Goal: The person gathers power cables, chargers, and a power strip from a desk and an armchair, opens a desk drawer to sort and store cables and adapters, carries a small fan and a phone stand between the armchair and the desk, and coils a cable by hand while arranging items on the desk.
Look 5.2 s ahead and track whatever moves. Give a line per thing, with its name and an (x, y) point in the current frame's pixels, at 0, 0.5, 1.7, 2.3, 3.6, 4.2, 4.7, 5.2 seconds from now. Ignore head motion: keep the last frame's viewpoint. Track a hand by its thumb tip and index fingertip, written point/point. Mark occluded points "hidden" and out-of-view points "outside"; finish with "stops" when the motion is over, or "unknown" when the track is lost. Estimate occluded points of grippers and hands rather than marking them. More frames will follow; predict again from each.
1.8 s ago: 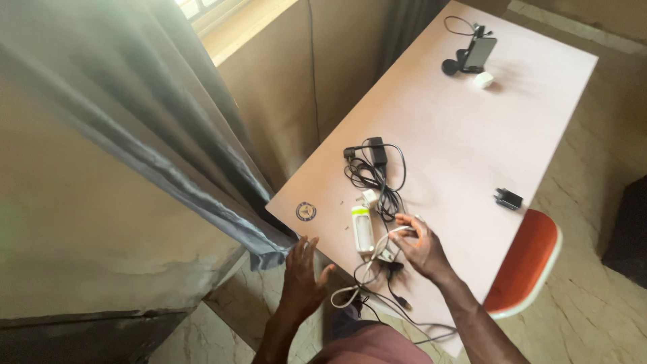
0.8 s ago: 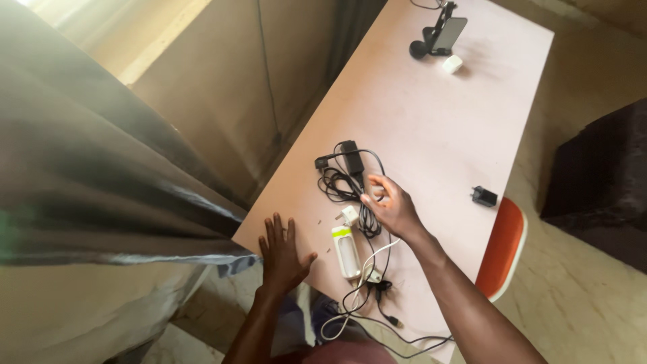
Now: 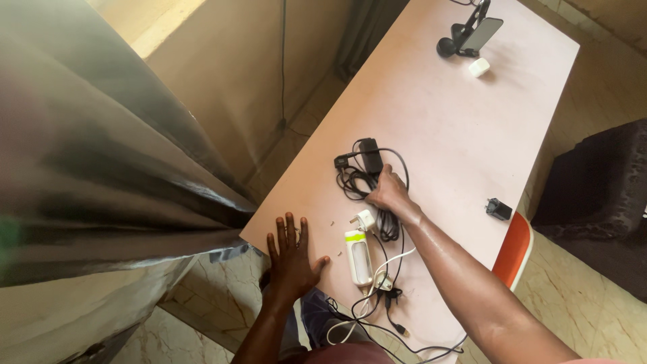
black laptop power adapter with coiled cable: (370, 180) (393, 177) (626, 167) outside (396, 271) (488, 315) outside outside
white power cable: (372, 285) (372, 285) (372, 285) (380, 269) (397, 266) stops
left hand: (327, 259)/(301, 219) (325, 256)/(300, 217) (401, 246)/(390, 203) (442, 229)/(434, 231) (356, 265)/(351, 225) (359, 285)/(325, 224) (447, 335)/(429, 263) outside/(574, 323)
right hand: (369, 196)/(387, 172) (375, 193)/(391, 177) (593, 151)/(550, 138) outside/(605, 158) (379, 258)/(371, 269) (466, 282)/(459, 303) (548, 360)/outside outside

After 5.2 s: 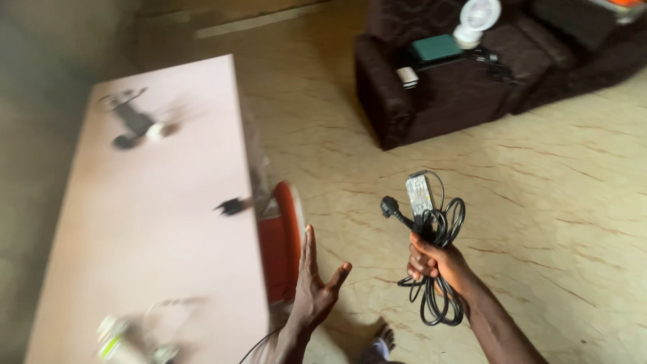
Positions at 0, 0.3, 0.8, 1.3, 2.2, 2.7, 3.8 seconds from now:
black laptop power adapter with coiled cable: (432, 241) (509, 204) (563, 129) (595, 72) outside (496, 38) (480, 48)
left hand: (348, 265)/(306, 226) (416, 222)/(380, 184) (479, 127)/(454, 94) (528, 62)/(509, 33) (521, 4)/outside (494, 30)/(476, 15) (486, 57)/(466, 48)
right hand: (414, 234)/(432, 255) (491, 198)/(500, 215) (547, 124)/(551, 135) (580, 71)/(582, 79) outside/(554, 5) (489, 41)/(492, 47) (480, 55)/(490, 45)

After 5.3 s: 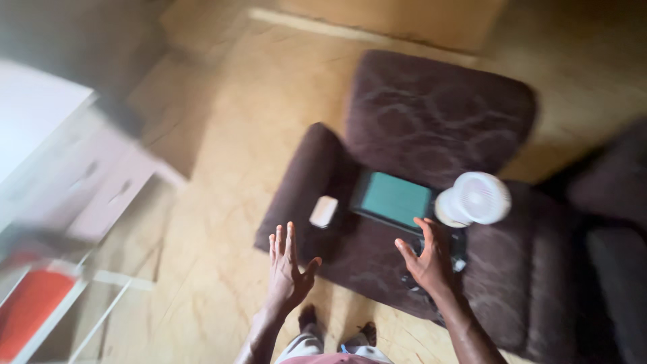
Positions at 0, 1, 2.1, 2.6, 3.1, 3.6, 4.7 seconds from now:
left hand: (318, 259)/(288, 223) outside outside outside outside outside outside
right hand: (398, 240)/(418, 218) (146, 279)/(141, 249) outside outside outside outside outside

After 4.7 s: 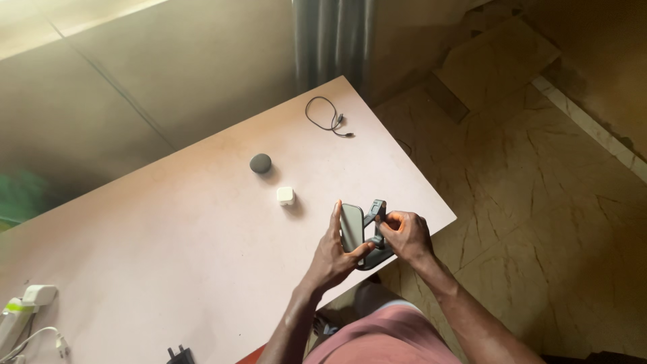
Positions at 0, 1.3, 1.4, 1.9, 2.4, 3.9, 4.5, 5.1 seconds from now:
black folding phone stand: (365, 234) (385, 245) (386, 253) (422, 316) (473, 321) outside outside outside
white desk drawer: hidden hidden hidden hidden (368, 318) (400, 325) (409, 345) (413, 340)
left hand: (373, 247)/(336, 200) (367, 317)/(353, 292) (370, 330)/(353, 299) (380, 356)/(371, 322) (401, 332)/(378, 298) outside outside outside
right hand: (379, 223)/(384, 229) (400, 240)/(397, 243) (402, 250)/(400, 254) (440, 315)/(436, 310) (485, 316)/(484, 321) outside outside (437, 343)/(436, 344)

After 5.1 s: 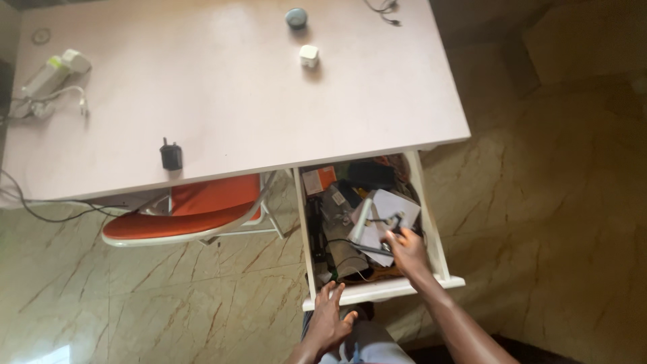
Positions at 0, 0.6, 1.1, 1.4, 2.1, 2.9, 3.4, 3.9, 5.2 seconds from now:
black folding phone stand: (374, 229) (321, 182) (327, 183) (327, 183) (327, 183) (327, 183) hidden hidden hidden
white desk drawer: (369, 233) (359, 218) (370, 225) (372, 225) (353, 217) (351, 213) (344, 194) (350, 176) (332, 181)
left hand: (354, 317)/(341, 285) (342, 306)/(325, 279) (346, 309)/(330, 280) (351, 302)/(335, 268) (349, 298)/(352, 297) (317, 276)/(322, 275) (303, 228)/(310, 227) (301, 194)/(310, 190) (316, 243)/(288, 207)
right hand: (388, 233)/(387, 238) (328, 177)/(333, 182) (338, 181)/(343, 185) (378, 234)/(381, 231) (404, 280)/(402, 283) (415, 251)/(409, 254) (395, 215)/(391, 215) (392, 174)/(388, 177) (421, 227)/(433, 197)

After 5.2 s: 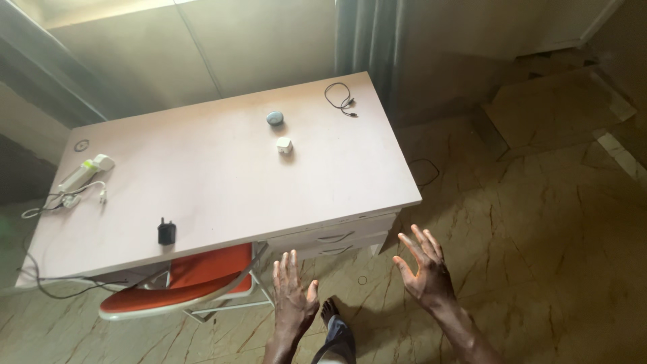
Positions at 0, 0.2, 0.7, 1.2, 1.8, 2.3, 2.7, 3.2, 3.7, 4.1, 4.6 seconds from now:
white cube charger: (284, 146) (284, 146) (284, 146) (284, 146) (284, 146) (284, 146) (273, 131) (295, 143) (278, 167) (273, 171) (259, 173)
left hand: (314, 284)/(289, 253) (313, 297)/(287, 265) (295, 288)/(266, 256) (279, 241)/(255, 212) (271, 204)/(248, 181) (267, 189)/(243, 170) (269, 192)/(244, 173) (247, 145)/(272, 155) (258, 139)/(294, 144) (271, 147)/(271, 160) (257, 151)/(255, 163)
right hand: (396, 260)/(402, 235) (398, 270)/(403, 244) (371, 262)/(374, 238) (346, 207)/(348, 187) (319, 165)/(322, 145) (270, 142)/(272, 120) (273, 137)/(276, 129) (294, 150)/(297, 135) (280, 176)/(279, 156) (281, 164)/(285, 145) (297, 131)/(300, 122)

